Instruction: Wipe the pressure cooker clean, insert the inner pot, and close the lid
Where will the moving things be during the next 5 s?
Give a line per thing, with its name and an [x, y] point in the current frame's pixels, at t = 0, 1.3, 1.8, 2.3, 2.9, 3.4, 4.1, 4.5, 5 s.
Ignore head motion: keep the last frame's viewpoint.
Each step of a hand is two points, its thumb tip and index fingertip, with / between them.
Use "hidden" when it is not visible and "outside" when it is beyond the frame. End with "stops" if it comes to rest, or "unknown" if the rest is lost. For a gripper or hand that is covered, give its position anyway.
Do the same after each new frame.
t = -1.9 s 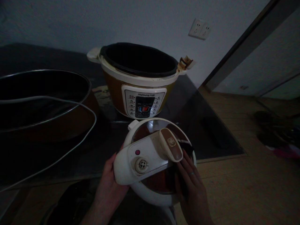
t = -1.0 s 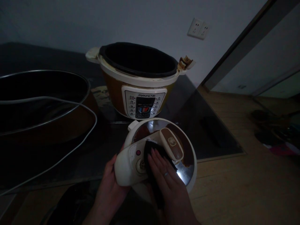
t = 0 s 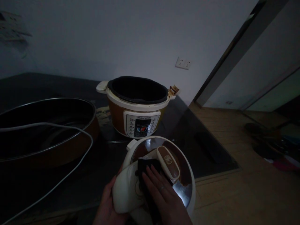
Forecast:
white and steel pressure cooker lid: [158, 179] [175, 190] hidden hidden [218, 146] [216, 149] [208, 136] [200, 130] [199, 131]
black wiping cloth: [150, 178] [209, 184] hidden hidden [248, 163] [262, 160] [243, 149] [232, 144] [231, 151]
left hand: [122, 176]/[127, 165] [147, 205]/[135, 160] unknown
right hand: [153, 196]/[143, 174] [206, 161]/[194, 156] unknown

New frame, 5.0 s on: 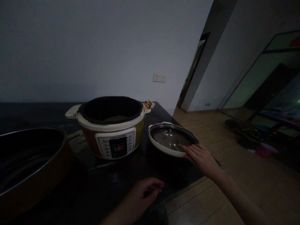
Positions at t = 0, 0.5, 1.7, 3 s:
black wiping cloth: [201, 153] [197, 164] [136, 192] [137, 121]
left hand: [159, 192]/[165, 187] [156, 193]/[160, 178] [128, 178]/[135, 177] [102, 123]/[107, 123]
right hand: [184, 154]/[180, 146] [192, 162]/[183, 153] [142, 195]/[139, 181] [134, 124]/[129, 116]

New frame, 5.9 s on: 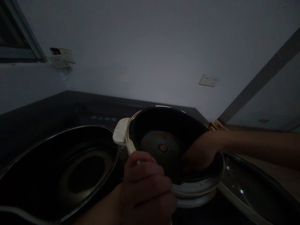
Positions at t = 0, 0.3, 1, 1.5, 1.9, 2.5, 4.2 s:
black wiping cloth: [187, 172] [179, 171] [179, 128] [181, 119] [202, 172] [179, 127] [164, 123]
left hand: [171, 191]/[171, 204] [176, 192]/[177, 198] [176, 183]/[181, 179] [183, 189]/[182, 181] [176, 191]/[176, 186] [169, 179]/[177, 187] [170, 177]/[174, 189]
right hand: [186, 169]/[189, 173] [177, 173]/[186, 181] [182, 137]/[175, 140] [185, 131]/[176, 132] [200, 172]/[208, 190] [186, 135]/[181, 138] [170, 130]/[163, 133]

